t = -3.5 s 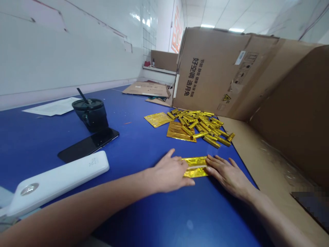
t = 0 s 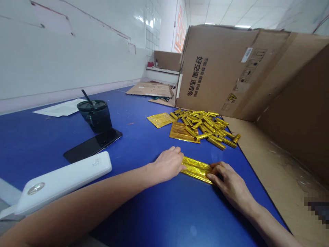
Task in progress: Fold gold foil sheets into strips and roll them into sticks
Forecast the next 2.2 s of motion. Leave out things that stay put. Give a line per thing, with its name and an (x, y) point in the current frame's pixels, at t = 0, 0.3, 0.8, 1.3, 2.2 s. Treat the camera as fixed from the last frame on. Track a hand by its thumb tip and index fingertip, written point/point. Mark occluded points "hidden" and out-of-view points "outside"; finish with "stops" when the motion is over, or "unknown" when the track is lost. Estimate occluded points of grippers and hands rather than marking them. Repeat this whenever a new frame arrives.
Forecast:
left hand: (186, 167)/(180, 163) (185, 168)/(180, 163) (188, 174)/(189, 167) (200, 209)/(199, 177) (202, 209)/(198, 174)
right hand: (209, 174)/(212, 178) (208, 174)/(212, 176) (211, 173)/(205, 167) (215, 172)/(208, 167) (216, 172)/(208, 166)

